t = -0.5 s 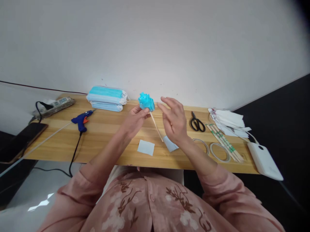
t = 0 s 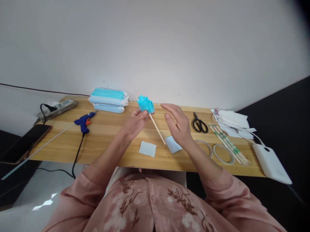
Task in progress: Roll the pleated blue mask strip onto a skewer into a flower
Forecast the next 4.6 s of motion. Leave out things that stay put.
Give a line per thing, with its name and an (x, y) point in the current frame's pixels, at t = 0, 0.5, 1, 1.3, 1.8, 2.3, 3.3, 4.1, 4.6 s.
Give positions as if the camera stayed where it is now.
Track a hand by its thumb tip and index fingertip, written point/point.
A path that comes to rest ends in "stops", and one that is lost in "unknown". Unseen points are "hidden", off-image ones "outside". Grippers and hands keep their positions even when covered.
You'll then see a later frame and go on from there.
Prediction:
blue mask flower on a wooden skewer: (146, 106) (153, 104) (154, 104) (155, 105) (156, 106) (157, 107) (170, 110) (159, 116) (159, 116)
left hand: (149, 111)/(149, 109) (156, 109)/(155, 108) (155, 110)/(154, 109) (153, 110)/(153, 109) (154, 110)/(154, 109) (158, 113)/(157, 109) (153, 126)/(152, 115) (162, 120)/(157, 109) (155, 114)/(157, 108)
right hand: (164, 117)/(158, 109) (155, 125)/(158, 125) (156, 126)/(157, 128) (156, 128)/(156, 130) (157, 128)/(156, 131) (158, 127)/(156, 131) (172, 118)/(172, 118) (162, 122)/(163, 123) (164, 120)/(164, 120)

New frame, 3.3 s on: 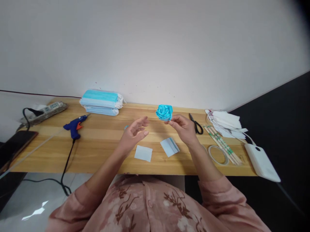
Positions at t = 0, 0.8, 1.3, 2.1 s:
blue mask flower on a wooden skewer: (165, 113) (154, 120) (154, 120) (157, 105)
left hand: (148, 131)/(147, 118) (156, 125)/(151, 113) (150, 120)/(151, 113) (132, 121)/(132, 120)
right hand: (167, 121)/(168, 121) (157, 126)/(159, 126) (159, 123)/(160, 123) (167, 105)/(165, 107)

